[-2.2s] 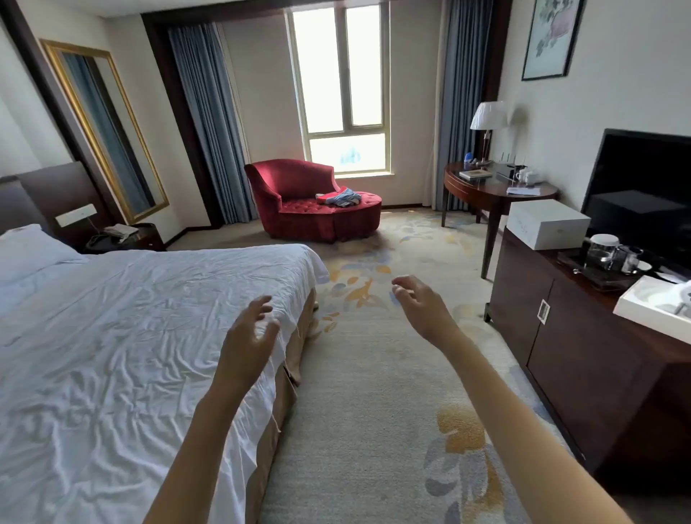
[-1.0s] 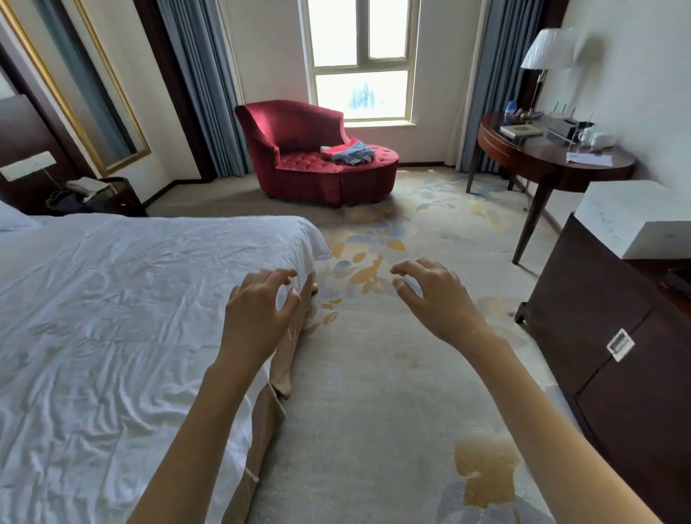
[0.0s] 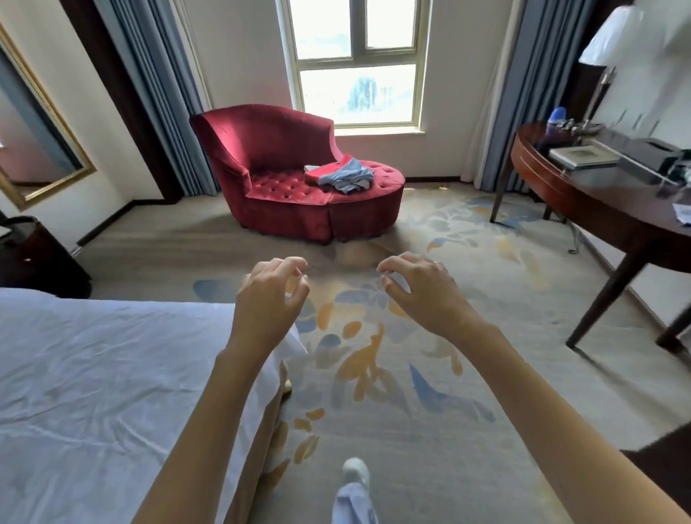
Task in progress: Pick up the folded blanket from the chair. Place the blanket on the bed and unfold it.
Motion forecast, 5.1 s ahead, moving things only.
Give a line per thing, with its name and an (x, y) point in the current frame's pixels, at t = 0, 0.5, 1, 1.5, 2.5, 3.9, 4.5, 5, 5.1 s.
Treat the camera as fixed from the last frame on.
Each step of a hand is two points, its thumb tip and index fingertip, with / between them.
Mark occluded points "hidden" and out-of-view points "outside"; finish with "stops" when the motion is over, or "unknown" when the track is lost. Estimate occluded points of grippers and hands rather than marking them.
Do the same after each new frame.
blue-grey blanket with red stripe: (341, 174) (341, 174) (341, 174) (341, 174) (341, 174) (338, 153) (294, 136) (267, 151) (266, 157)
left hand: (300, 277)/(304, 266) (337, 157)/(339, 153) (345, 126)/(345, 123) (341, 118)/(341, 117) (336, 163)/(328, 168) (326, 152)/(322, 152) (281, 132)/(272, 130) (261, 136)/(250, 130) (264, 141)/(255, 137)
right hand: (383, 276)/(379, 270) (377, 154)/(375, 155) (376, 117)/(374, 119) (365, 112)/(365, 114) (355, 153)/(361, 151) (343, 149)/(345, 148) (295, 128)/(296, 125) (259, 136)/(255, 134) (256, 142)/(249, 140)

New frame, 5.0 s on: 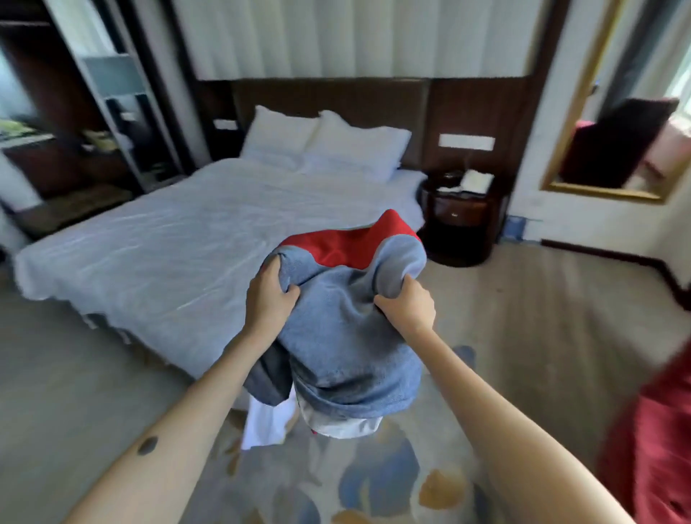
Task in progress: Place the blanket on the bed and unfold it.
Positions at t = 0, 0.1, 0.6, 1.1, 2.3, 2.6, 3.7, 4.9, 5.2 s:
blue-grey blanket with red stripe: (340, 319) (292, 311) (51, 277) (21, 223) (176, 241) (182, 243) (174, 233) (202, 241) (195, 231)
left hand: (290, 282)/(280, 258) (229, 277)/(218, 258) outside outside (169, 242)/(174, 240) (170, 248)/(174, 246) (158, 225)/(156, 228) (224, 222)/(226, 221) (202, 222)/(205, 220)
right hand: (376, 297)/(397, 292) (318, 285)/(337, 277) (90, 250)/(110, 243) (52, 206)/(76, 199) (195, 246)/(200, 246) (199, 251)/(205, 251) (183, 234)/(185, 233) (233, 242)/(237, 242) (205, 226)/(209, 225)

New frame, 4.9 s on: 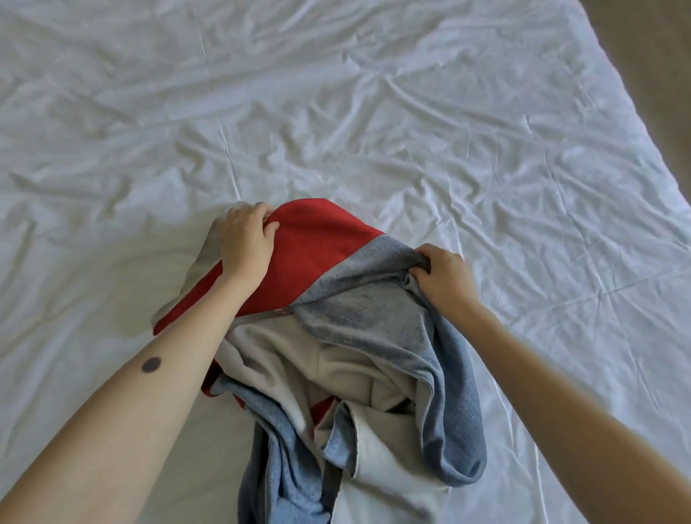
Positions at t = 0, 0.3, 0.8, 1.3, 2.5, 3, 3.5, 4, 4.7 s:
blue-grey blanket with red stripe: (335, 340) (326, 355) (321, 349) (303, 358) (305, 400) (308, 391) (308, 391) (308, 391) (284, 428)
left hand: (273, 222)/(267, 213) (238, 287)/(230, 273) (200, 295)/(190, 284) (83, 273)/(89, 271) (11, 440)/(21, 413) outside outside (149, 466)/(164, 438) (101, 472)/(109, 469)
right hand: (418, 270)/(414, 257) (338, 311)/(330, 293) (343, 324)/(338, 321) (261, 400)/(272, 402) outside outside outside (202, 497)/(198, 483) (173, 521)/(178, 504)

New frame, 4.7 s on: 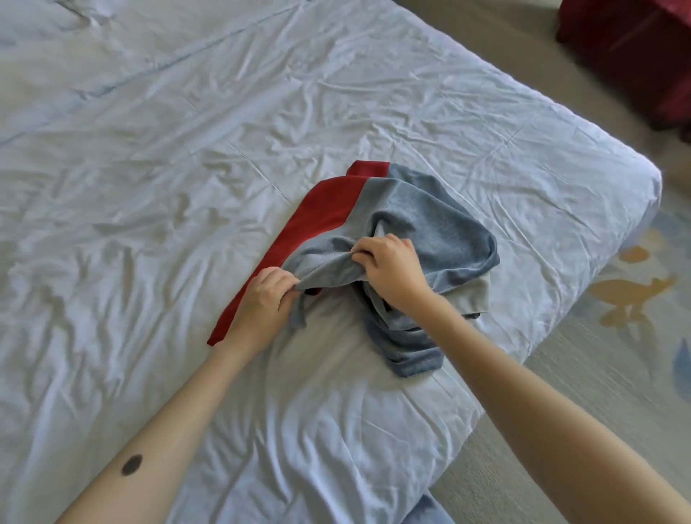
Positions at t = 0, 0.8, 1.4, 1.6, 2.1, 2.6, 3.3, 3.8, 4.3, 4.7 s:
blue-grey blanket with red stripe: (378, 246) (374, 259) (370, 263) (370, 264) (366, 270) (351, 292) (330, 322) (346, 301) stops
left hand: (296, 290)/(298, 291) (310, 310)/(317, 317) (312, 327)/(316, 336) (312, 330)/(316, 339) (316, 357)/(309, 357) (272, 436)/(270, 432) outside (136, 474)/(146, 472) (194, 370)/(192, 362) (180, 377)/(180, 377)
right hand: (359, 250)/(353, 256) (371, 321)/(371, 317) (344, 370)/(347, 361) (338, 373)/(341, 374) (340, 413)/(338, 423) (274, 518)/outside outside (220, 444)/(229, 455) (208, 403)/(228, 400) (221, 397)/(230, 403)

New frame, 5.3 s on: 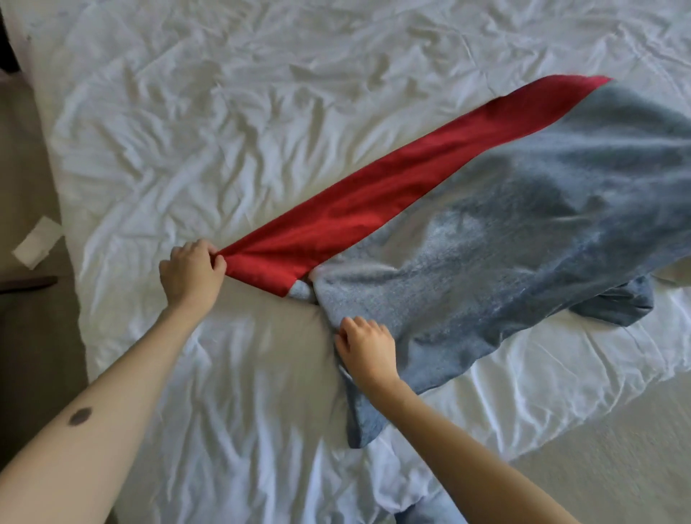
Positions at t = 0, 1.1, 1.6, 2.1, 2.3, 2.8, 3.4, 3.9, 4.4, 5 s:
blue-grey blanket with red stripe: (475, 232) (327, 295) (185, 336) (125, 363) (126, 365) (344, 296) (344, 296) (344, 296) (336, 284) (325, 289)
left hand: (214, 255)/(211, 254) (49, 252)/(50, 250) outside outside outside outside (175, 305)/(183, 294) (302, 451)/(295, 421) (290, 403)/(293, 401) (302, 397)/(300, 385)
right hand: (339, 339)/(347, 342) (173, 414)/(177, 417) outside/(9, 454) outside outside (18, 408)/(31, 406) (211, 355)/(214, 359) (385, 385)/(384, 391) (379, 392)/(375, 396) (388, 373)/(379, 386)

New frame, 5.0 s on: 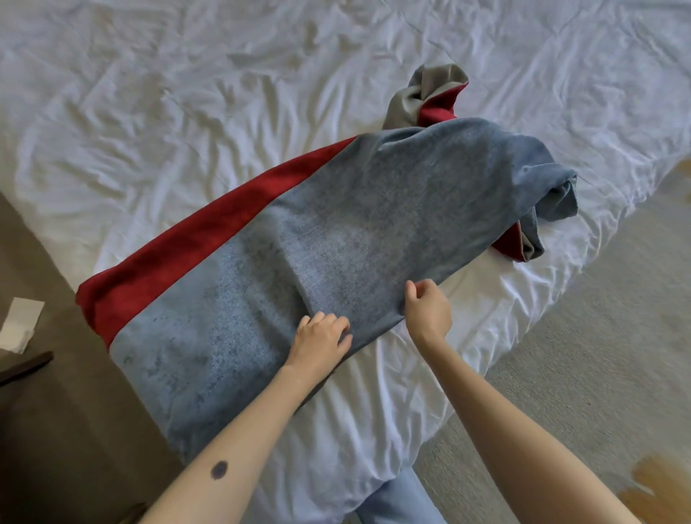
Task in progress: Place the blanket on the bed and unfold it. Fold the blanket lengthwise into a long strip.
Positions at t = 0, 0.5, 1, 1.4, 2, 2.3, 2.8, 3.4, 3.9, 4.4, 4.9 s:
blue-grey blanket with red stripe: (329, 248) (330, 252) (330, 252) (330, 252) (330, 252) (330, 252) (330, 252) (346, 251) (342, 256) (313, 266) (308, 269)
left hand: (351, 325)/(344, 320) (349, 250)/(346, 250) (614, 305)/(568, 290) outside outside outside/(687, 121) (593, 144)/(580, 146) (565, 176)/(560, 172) (534, 164)/(524, 165) (429, 247)/(423, 239) (404, 295)/(399, 283)
right hand: (415, 279)/(411, 293) (399, 222)/(395, 228) outside outside outside outside (636, 56)/(621, 71) (531, 128)/(526, 139) (498, 130)/(509, 127) (388, 162)/(390, 160) (363, 209)/(360, 209)

